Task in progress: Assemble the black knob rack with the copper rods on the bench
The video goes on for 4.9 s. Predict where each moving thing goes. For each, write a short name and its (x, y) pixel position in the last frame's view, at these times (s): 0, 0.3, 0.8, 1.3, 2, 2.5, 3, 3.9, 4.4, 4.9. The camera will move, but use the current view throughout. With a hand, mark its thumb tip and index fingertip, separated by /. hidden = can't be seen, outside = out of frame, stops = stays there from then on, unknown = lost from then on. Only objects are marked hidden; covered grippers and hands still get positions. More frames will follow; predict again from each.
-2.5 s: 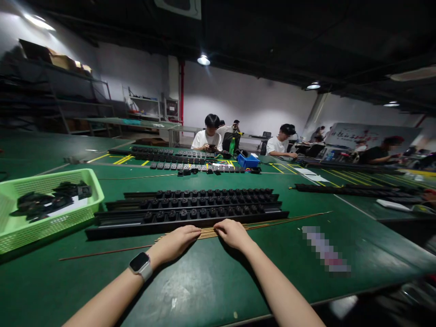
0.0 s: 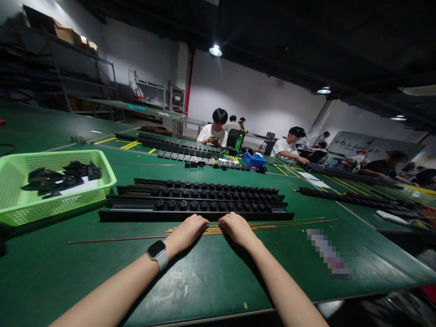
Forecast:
short copper rod: hidden hidden (206, 218) (195, 199) stops
left hand: (206, 229)/(210, 227) (204, 226)/(209, 223) (200, 223)/(208, 218) (191, 204)/(198, 195) (192, 207)/(197, 201) (194, 209)/(197, 199) (195, 213)/(197, 197) stops
right hand: (223, 225)/(219, 226) (223, 225)/(220, 226) (223, 222)/(218, 222) (217, 204)/(205, 198) (215, 206)/(204, 201) (209, 208)/(206, 201) (211, 207)/(206, 200) (215, 205)/(215, 193) (265, 197)/(271, 196) (253, 195)/(260, 190)

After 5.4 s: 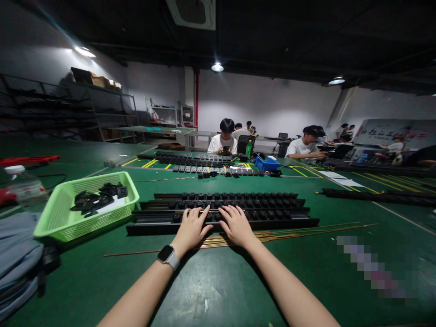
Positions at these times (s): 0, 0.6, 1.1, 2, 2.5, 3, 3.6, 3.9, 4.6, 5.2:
left hand: (211, 225)/(210, 207) (195, 219)/(181, 203) (195, 220)/(182, 206) (200, 221)/(191, 205) (203, 224)/(197, 208) (203, 224)/(197, 208) (202, 223)/(198, 209) (202, 221)/(196, 205) (205, 224)/(200, 207) (211, 223)/(204, 204)

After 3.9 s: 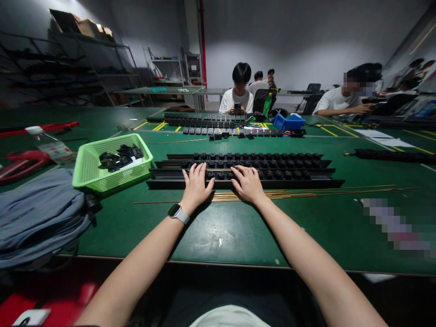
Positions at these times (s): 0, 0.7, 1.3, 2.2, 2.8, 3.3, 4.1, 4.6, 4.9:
left hand: (213, 179)/(207, 164) (217, 182)/(211, 167) (222, 181)/(214, 163) (223, 182)/(219, 169) (223, 183)/(219, 169) (221, 183)/(218, 169) stops
right hand: (232, 180)/(231, 168) (232, 180)/(230, 169) (232, 180)/(230, 169) (233, 181)/(230, 169) (226, 181)/(225, 168) (230, 180)/(231, 167) (231, 181)/(233, 166) (235, 178)/(239, 166) (236, 177)/(241, 166)

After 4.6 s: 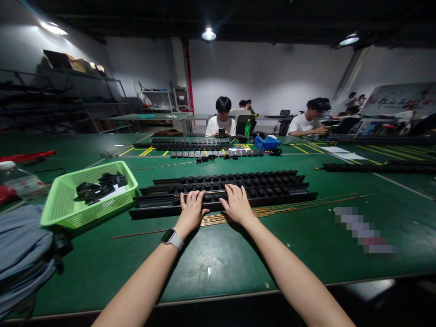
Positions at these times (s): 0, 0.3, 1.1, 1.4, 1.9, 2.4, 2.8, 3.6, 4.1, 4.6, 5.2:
left hand: (206, 208)/(206, 192) (207, 208)/(206, 191) (206, 207)/(205, 191) (207, 208)/(205, 191) (208, 203)/(199, 186) (203, 200)/(195, 186) (200, 200)/(188, 188) (201, 201)/(188, 189) (204, 203)/(191, 188) (202, 207)/(191, 189) (202, 205)/(190, 186)

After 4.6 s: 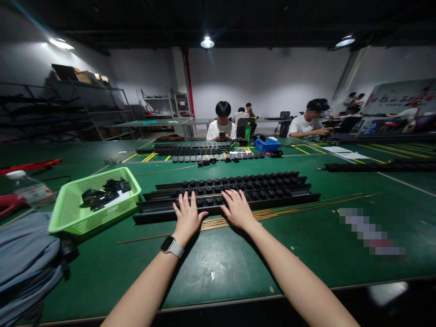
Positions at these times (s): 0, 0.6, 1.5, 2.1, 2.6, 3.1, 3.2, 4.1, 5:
left hand: (205, 211)/(193, 193) (205, 208)/(192, 190) (208, 206)/(201, 191) (208, 207)/(205, 193) (209, 207)/(206, 192) stops

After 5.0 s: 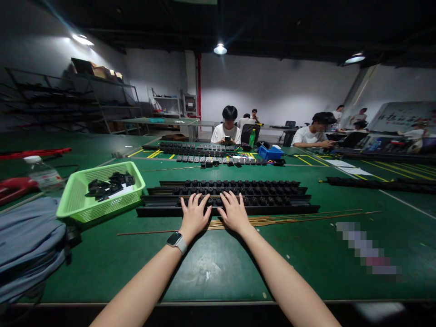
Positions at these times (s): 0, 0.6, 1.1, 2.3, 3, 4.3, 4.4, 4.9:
left hand: (210, 207)/(210, 195) (210, 207)/(210, 195) (203, 203)/(195, 191) (205, 204)/(199, 191) (206, 204)/(201, 192) (205, 204)/(201, 192) (206, 204)/(201, 192) (202, 204)/(191, 191)
right hand: (219, 208)/(219, 194) (218, 209)/(218, 194) (219, 208)/(219, 195) (209, 208)/(209, 195) (209, 207)/(209, 195) (216, 204)/(217, 193) stops

